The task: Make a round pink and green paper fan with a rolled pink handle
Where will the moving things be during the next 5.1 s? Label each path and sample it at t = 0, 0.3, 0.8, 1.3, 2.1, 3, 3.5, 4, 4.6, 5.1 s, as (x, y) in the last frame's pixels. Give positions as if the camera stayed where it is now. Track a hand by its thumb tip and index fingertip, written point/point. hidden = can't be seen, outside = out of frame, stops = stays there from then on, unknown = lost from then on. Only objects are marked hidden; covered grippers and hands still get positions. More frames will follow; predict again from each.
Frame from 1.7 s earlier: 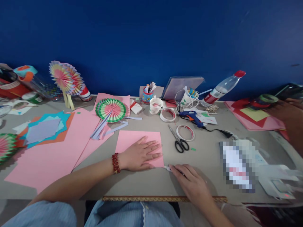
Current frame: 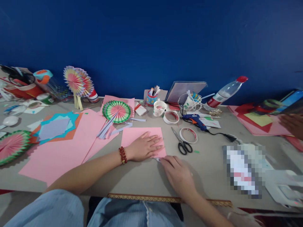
pink paper sheet: (140, 137) (142, 133) (150, 135) stops
long pale lavender stick: (159, 160) (159, 153) (160, 152) (157, 153) (153, 154) (140, 155) (135, 156) (131, 155) (128, 176) (184, 135)
left hand: (157, 154)/(164, 147) (154, 144)/(161, 136) (150, 148)/(157, 137) stops
right hand: (168, 164)/(160, 160) (168, 155)/(161, 152) (168, 156)/(160, 153) (166, 156)/(159, 153) (159, 157)/(153, 154) (145, 158)/(142, 156) (140, 158)/(137, 155) (136, 158)/(134, 156) (133, 177)/(130, 174) (188, 140)/(184, 134)

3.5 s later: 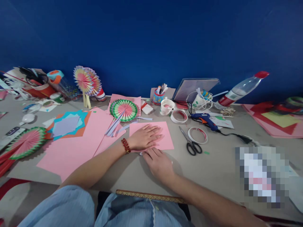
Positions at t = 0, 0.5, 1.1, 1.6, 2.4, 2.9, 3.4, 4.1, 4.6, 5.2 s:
pink paper sheet: (157, 134) (157, 134) (157, 134) (157, 134) (152, 147) (155, 151) (154, 142) (152, 150) (151, 152) (150, 152)
pink paper sheet: hidden hidden hidden hidden hidden hidden hidden (127, 101) (122, 92) (119, 91)
long pale lavender stick: (142, 154) (138, 153) (135, 174) (193, 134) (207, 146) stops
right hand: (147, 157)/(144, 154) (143, 157)/(140, 155) (140, 175)/(137, 172) (197, 140)/(193, 134) (162, 143)/(162, 131) (168, 136)/(170, 131) (174, 132)/(174, 139) (167, 137)/(175, 145) stops

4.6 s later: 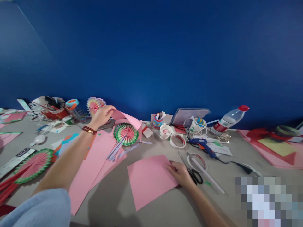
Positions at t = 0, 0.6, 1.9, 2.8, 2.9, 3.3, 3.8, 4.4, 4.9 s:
pink paper sheet: (126, 119) (124, 116) (131, 114) stops
round pink and green paper fan with lavender handle: (126, 134) (126, 134) (126, 134) (126, 134) (126, 134) (126, 134) (126, 134) (126, 134) (112, 122)
left hand: (113, 111)/(116, 110) (122, 104)/(119, 105) (122, 105)/(123, 106) (135, 157)/(137, 155) (141, 166)/(145, 157) (139, 182)/(138, 159) (129, 163)/(132, 155) (117, 144)/(117, 138) (109, 136)/(105, 131)
right hand: (166, 165)/(174, 174) (165, 165)/(174, 173) (165, 165)/(174, 173) (173, 172)/(175, 177) (171, 170)/(170, 168) (162, 182)/(158, 165) (163, 184)/(159, 167) (162, 184)/(158, 168) (156, 166)/(152, 158)

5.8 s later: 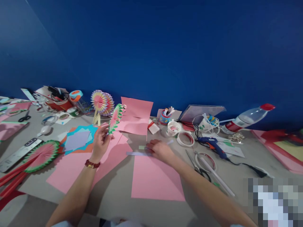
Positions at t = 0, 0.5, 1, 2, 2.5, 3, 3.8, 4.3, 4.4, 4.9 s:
pink paper sheet: (156, 178) (156, 178) (156, 178) (158, 186) (160, 177) (154, 171) stops
round pink and green paper fan with lavender handle: (116, 119) (123, 122) (128, 125) stops
bunch of thin pale paper strips: (143, 149) (146, 148) (162, 148) (164, 143) stops
left hand: (111, 134)/(108, 125) (115, 137)/(114, 128) (120, 138)/(121, 129) (148, 188)/(154, 171) (149, 189)/(156, 171) (144, 179)/(153, 167) (143, 188)/(144, 163) (134, 184)/(142, 170) (128, 172)/(134, 166) (88, 152)/(89, 148)
right hand: (149, 149)/(148, 149) (145, 147)/(144, 144) (172, 145)/(167, 141) (170, 164)/(165, 159) (168, 167)/(165, 159) (164, 174)/(160, 164) (167, 177)/(164, 166) stops

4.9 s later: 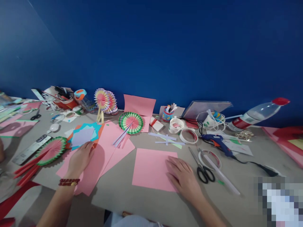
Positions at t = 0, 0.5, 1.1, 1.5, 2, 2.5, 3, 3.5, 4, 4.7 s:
orange paper sheet: (95, 143) (95, 143) (98, 135) (96, 136) (94, 138) (114, 136) (161, 170) (156, 189) (149, 179) (150, 179)
turquoise paper square: (96, 131) (96, 131) (96, 130) (95, 129) (106, 139) (119, 151) (138, 168) (139, 174) (111, 137) (105, 136)
turquoise paper square: hidden hidden hidden hidden hidden (103, 131) (117, 135) stops
small lavender paper squares: (83, 136) (83, 136) (84, 134) (86, 133) (90, 135) (95, 138) (100, 141) (100, 141) hidden hidden
left hand: (94, 148)/(95, 144) (93, 148)/(96, 144) (94, 145)/(97, 140) (92, 140)/(92, 139) (88, 138)/(89, 131) (107, 141)/(110, 130) (165, 204)/(175, 193) (133, 161)/(135, 149) (99, 135)/(98, 131) (117, 147)/(119, 137)
right hand: (170, 173)/(166, 163) (170, 173)/(166, 163) (170, 173)/(166, 163) (170, 173)/(166, 163) (170, 173)/(167, 163) (169, 173)/(166, 162) (171, 171)/(168, 161) (171, 169)/(166, 166) stops

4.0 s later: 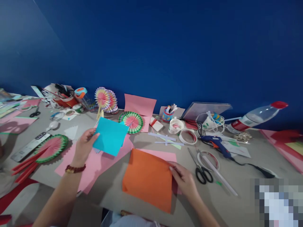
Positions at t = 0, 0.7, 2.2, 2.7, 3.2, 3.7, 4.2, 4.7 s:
orange paper sheet: (148, 179) (149, 179) (149, 182) (156, 165) (155, 164) (158, 161) (158, 157) (151, 162)
turquoise paper square: (111, 136) (104, 135) (92, 138) stops
left hand: (98, 134)/(97, 131) (116, 147)/(118, 137) (139, 153)/(138, 156) unknown
right hand: (171, 167)/(167, 164) (171, 167)/(168, 164) (171, 168)/(167, 165) (180, 162)/(179, 160) (181, 162)/(179, 159) (182, 166)/(177, 157) (175, 179)/(177, 186) (177, 169)/(173, 162)

